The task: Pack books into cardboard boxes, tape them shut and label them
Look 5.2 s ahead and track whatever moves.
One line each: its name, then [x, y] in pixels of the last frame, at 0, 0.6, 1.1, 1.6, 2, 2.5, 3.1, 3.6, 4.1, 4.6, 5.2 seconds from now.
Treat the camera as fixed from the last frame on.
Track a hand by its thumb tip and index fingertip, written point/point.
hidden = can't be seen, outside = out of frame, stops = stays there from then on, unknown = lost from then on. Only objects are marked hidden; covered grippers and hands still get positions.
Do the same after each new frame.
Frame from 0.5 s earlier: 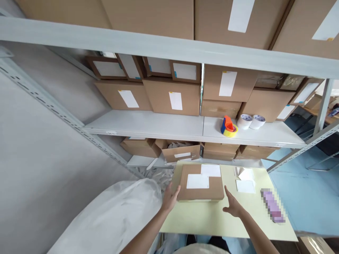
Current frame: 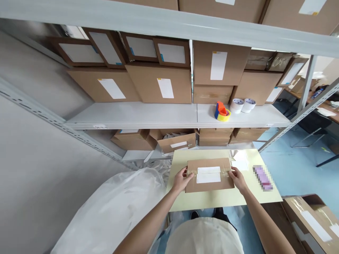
white shipping label: [240, 166] [240, 166] [238, 165] [237, 166] [238, 166] [244, 161] [241, 156] [239, 160] [233, 151] [236, 148] [233, 167]
white shipping label: hidden hidden hidden hidden hidden hidden hidden [242, 164] [241, 157] [241, 165] [241, 165]
left hand: [193, 174]/[189, 167] [208, 164]/[205, 154] [235, 161]/[234, 157] [235, 160]/[233, 158] [235, 161]/[233, 158] [245, 162]/[241, 155] [239, 152]/[239, 145] [244, 156]/[242, 160] [237, 147]/[238, 150] [237, 143]/[238, 146] [225, 169]/[220, 168]
right hand: [229, 171]/[229, 168] [236, 169]/[235, 167] [246, 169]/[239, 164] [246, 172]/[240, 169] [247, 169]/[242, 169] [245, 164]/[246, 167] [246, 158]/[244, 161] [244, 159]/[243, 161] [246, 158]/[245, 161] [249, 158]/[248, 152] [241, 166]/[243, 160]

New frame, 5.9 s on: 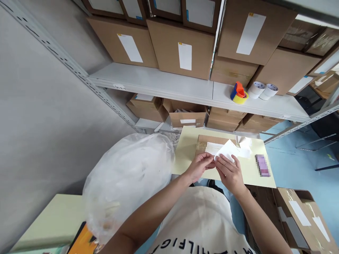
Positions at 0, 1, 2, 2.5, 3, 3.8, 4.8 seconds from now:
white shipping label: [226, 151] [231, 137] [226, 137] [216, 142] [221, 135] [212, 143] [220, 137]
left hand: [215, 157]/[213, 160] [225, 143]/[222, 149] [223, 140]/[220, 147] [210, 140]/[208, 145] [179, 122]/[175, 126] [207, 142]/[206, 142] [215, 147]/[215, 149]
right hand: [218, 166]/[211, 160] [226, 153]/[220, 152] [222, 144]/[222, 144] [215, 139]/[220, 141] [231, 139]/[235, 141] [221, 139]/[224, 139] [227, 140]/[227, 141]

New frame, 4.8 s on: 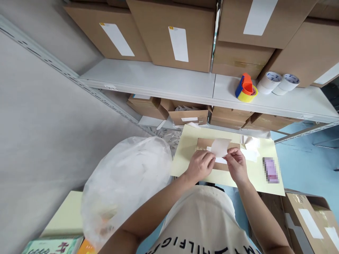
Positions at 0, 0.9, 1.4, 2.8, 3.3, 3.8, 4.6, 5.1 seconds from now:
small taped cardboard box: [217, 155] [217, 155] [217, 155] [217, 154] [217, 154] [216, 154] [306, 190] outside
white shipping label: [220, 147] [234, 156] [229, 152] [217, 155] [217, 155] [217, 155] [306, 195] outside
left hand: [214, 160]/[214, 162] [226, 162]/[226, 165] [216, 151]/[213, 155] [211, 161]/[214, 149] [206, 166]/[210, 153] [201, 155]/[195, 143] [285, 182]/[271, 164] outside
right hand: [227, 154]/[228, 153] [239, 159]/[238, 157] [238, 155]/[235, 154] [220, 163]/[223, 151] [222, 170]/[226, 159] [233, 160]/[241, 151] [321, 215]/[324, 208] unknown

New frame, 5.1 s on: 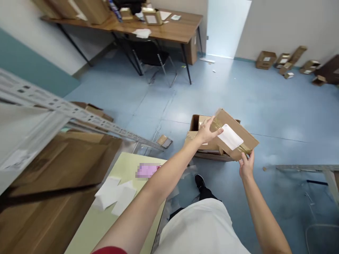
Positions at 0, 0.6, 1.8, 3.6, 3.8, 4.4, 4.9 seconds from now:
small taped cardboard box: [233, 135] [235, 146] hidden hidden hidden hidden hidden
white shipping label: [230, 137] [234, 149] hidden hidden hidden hidden hidden
left hand: [222, 131]/[215, 118] [195, 166]/[191, 148] outside outside unknown

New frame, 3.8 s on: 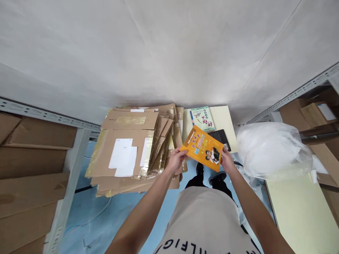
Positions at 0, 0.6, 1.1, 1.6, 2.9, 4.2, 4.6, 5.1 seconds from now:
orange book: [203, 148] [322, 160] outside outside outside outside outside outside
left hand: [188, 150]/[188, 148] [286, 175]/[279, 149] outside/[335, 220] outside/[337, 233] outside outside/[331, 214] outside outside
right hand: [220, 150]/[221, 147] [317, 193]/[325, 190] outside outside outside outside outside outside

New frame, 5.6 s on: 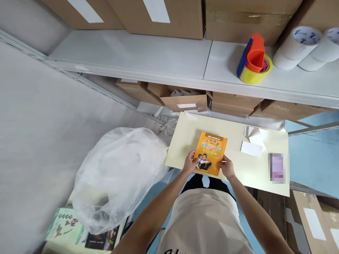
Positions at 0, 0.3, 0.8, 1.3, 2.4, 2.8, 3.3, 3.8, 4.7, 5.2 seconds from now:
orange and blue tape dispenser with yellow tape: [254, 61] [254, 61] [254, 61] [254, 61] [254, 61] [254, 61] [264, 64] [244, 156] [245, 166] [244, 165]
orange book: [210, 153] [206, 150] [204, 143] [193, 129] [189, 127] stops
left hand: [200, 158]/[198, 151] [197, 155]/[193, 148] [193, 150]/[189, 140] [179, 137]/[178, 130] unknown
right hand: [218, 162]/[218, 155] [215, 158]/[215, 150] [209, 152]/[212, 144] [197, 137]/[199, 130] [197, 137]/[200, 130] [260, 90]/[270, 85] [271, 76]/[271, 68] [248, 165]/[251, 158] [248, 174]/[251, 167] [247, 174]/[252, 167]

